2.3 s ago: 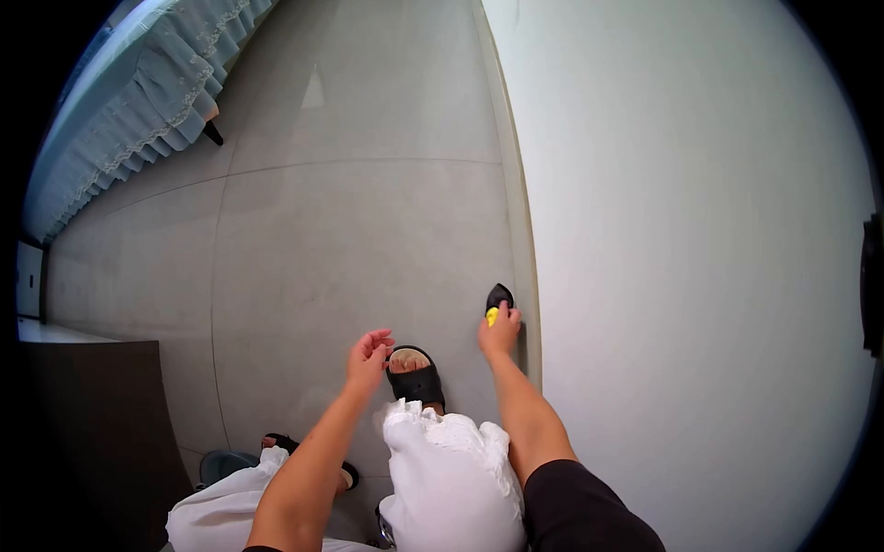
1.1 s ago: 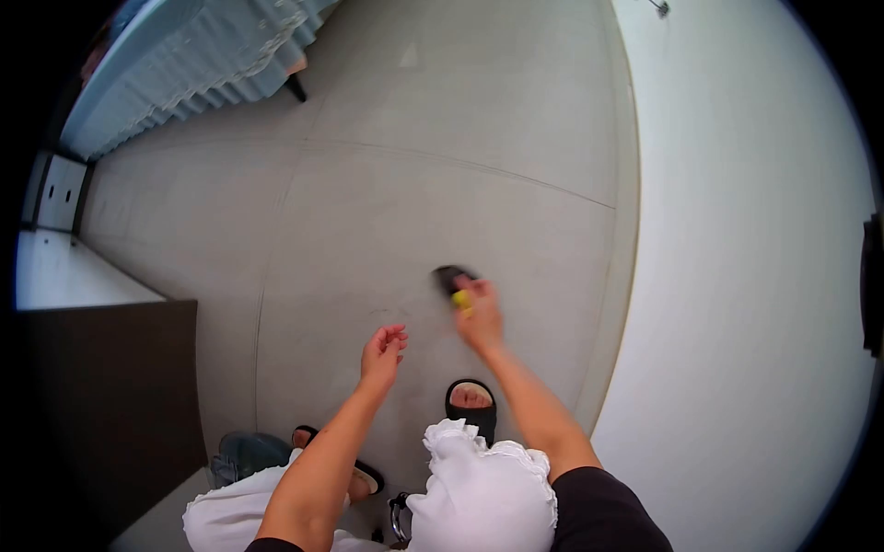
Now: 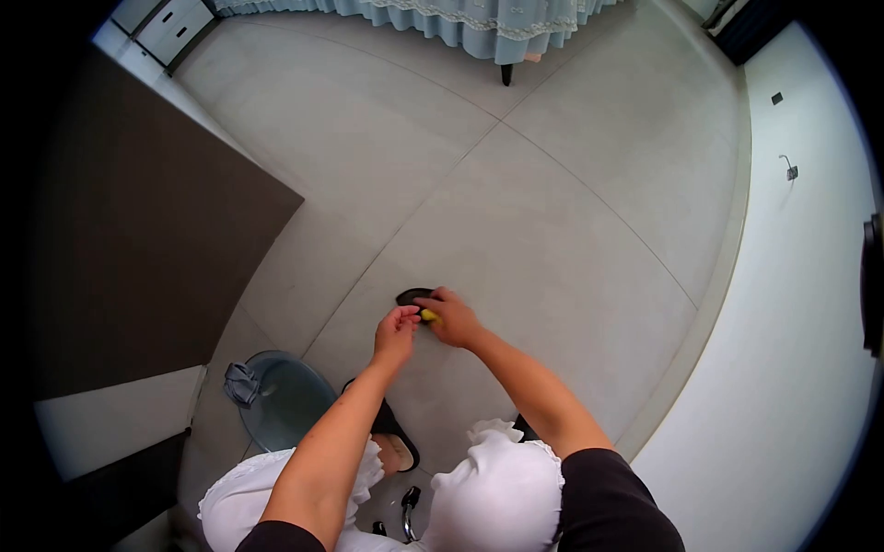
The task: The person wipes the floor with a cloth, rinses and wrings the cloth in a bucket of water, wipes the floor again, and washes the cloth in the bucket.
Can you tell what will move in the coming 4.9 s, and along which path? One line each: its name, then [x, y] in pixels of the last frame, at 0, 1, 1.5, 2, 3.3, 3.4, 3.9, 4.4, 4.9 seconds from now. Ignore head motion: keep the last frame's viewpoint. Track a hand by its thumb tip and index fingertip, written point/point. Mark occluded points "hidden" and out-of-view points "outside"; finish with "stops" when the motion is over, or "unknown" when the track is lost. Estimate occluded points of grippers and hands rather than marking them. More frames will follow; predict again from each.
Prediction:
dark cleaning cloth with yellow patch: [421, 305] [494, 357] [448, 303] [317, 296] [365, 418] [366, 420] [371, 423] [375, 470] [293, 424]
left hand: [410, 318]/[418, 311] [390, 392]/[399, 380] [368, 384]/[375, 374] [308, 382]/[314, 370] [302, 440]/[305, 430] [304, 442]/[307, 432] [328, 463]/[322, 451] [324, 468]/[323, 454] [310, 462]/[311, 448]
right hand: [440, 317]/[426, 294] [494, 359]/[508, 334] [441, 322]/[452, 296] [334, 312]/[314, 296] [375, 438]/[357, 410] [380, 448]/[357, 412] [393, 447]/[358, 415] [381, 476]/[369, 468] [298, 438]/[288, 409]

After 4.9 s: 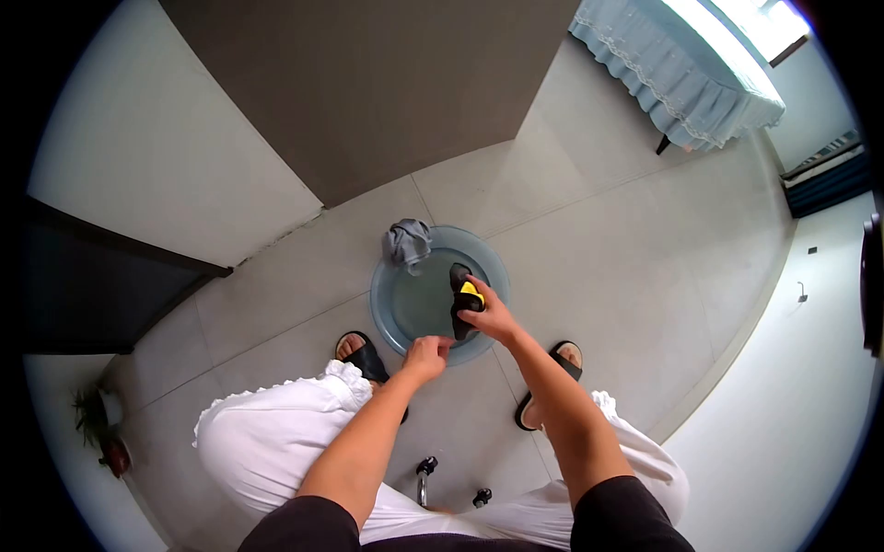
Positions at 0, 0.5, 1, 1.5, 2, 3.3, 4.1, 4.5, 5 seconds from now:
dark cleaning cloth with yellow patch: [466, 298] [433, 277] [430, 298] [438, 296] [437, 285] [445, 281] [439, 270] [447, 263] [447, 263]
left hand: [440, 349]/[446, 335] [439, 297]/[435, 296] [431, 302]/[436, 298] [430, 314]/[426, 302] [440, 280]/[430, 277] [444, 300]/[444, 290] [434, 287]/[435, 282] [422, 282]/[432, 279] [393, 277]/[429, 281]
right hand: [464, 314]/[467, 282] [451, 318]/[452, 306] [456, 322]/[468, 320] [449, 314]/[465, 289] [449, 301]/[463, 274] [451, 313]/[453, 294] [450, 297]/[453, 294] [436, 286]/[434, 279] [413, 297]/[424, 282]

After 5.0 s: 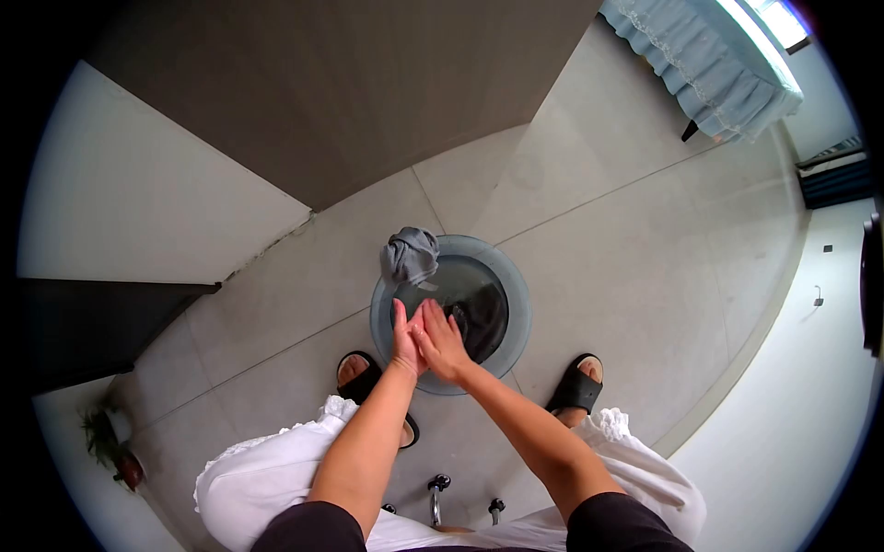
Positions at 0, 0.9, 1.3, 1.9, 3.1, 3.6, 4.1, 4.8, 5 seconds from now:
dark cleaning cloth with yellow patch: [474, 326] [474, 326] [474, 326] [474, 326] [474, 326] [467, 340] [477, 329] [468, 353] [457, 358]
left hand: [395, 300]/[437, 297] [388, 295]/[428, 293] [404, 291]/[437, 290] [404, 288]/[451, 283] [435, 307]/[437, 296] [468, 280]/[470, 287] [454, 283]/[450, 278] [441, 310]/[459, 321] [439, 317]/[452, 325]
right hand: [420, 322]/[432, 299] [461, 300]/[468, 275] [443, 307]/[440, 292] [434, 305]/[454, 278] [464, 315]/[448, 302] [475, 320]/[475, 324] [485, 323]/[477, 303] [429, 359]/[444, 358] [420, 365]/[433, 366]

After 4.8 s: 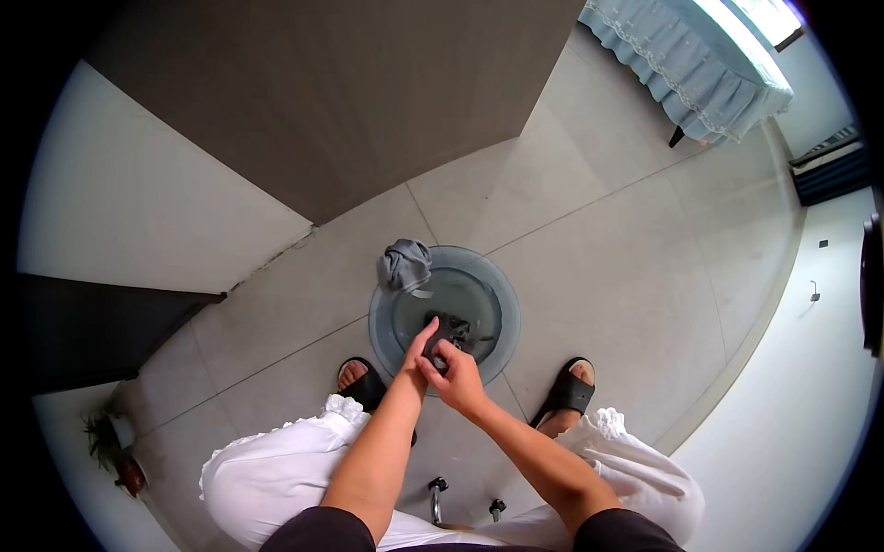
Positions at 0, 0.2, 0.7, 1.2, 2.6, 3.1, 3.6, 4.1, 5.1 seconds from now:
dark cleaning cloth with yellow patch: [446, 339] [441, 344] [437, 348] [421, 345] [441, 330] [442, 334] [452, 329] [458, 329] [430, 346]
left hand: [434, 315]/[451, 326] [432, 322]/[445, 330] [433, 334]/[420, 330] [413, 312]/[421, 315] [415, 313]/[436, 312] [433, 294]/[452, 309] [448, 309]/[443, 304] [479, 360]/[479, 362] [453, 349]/[451, 341]
right hand: [422, 359]/[436, 359] [414, 365]/[426, 367] [450, 346]/[450, 332] [409, 380]/[409, 367] [458, 299]/[460, 291] [436, 317]/[440, 322] [459, 299]/[451, 301] [436, 320]/[414, 314] [482, 348]/[451, 316]

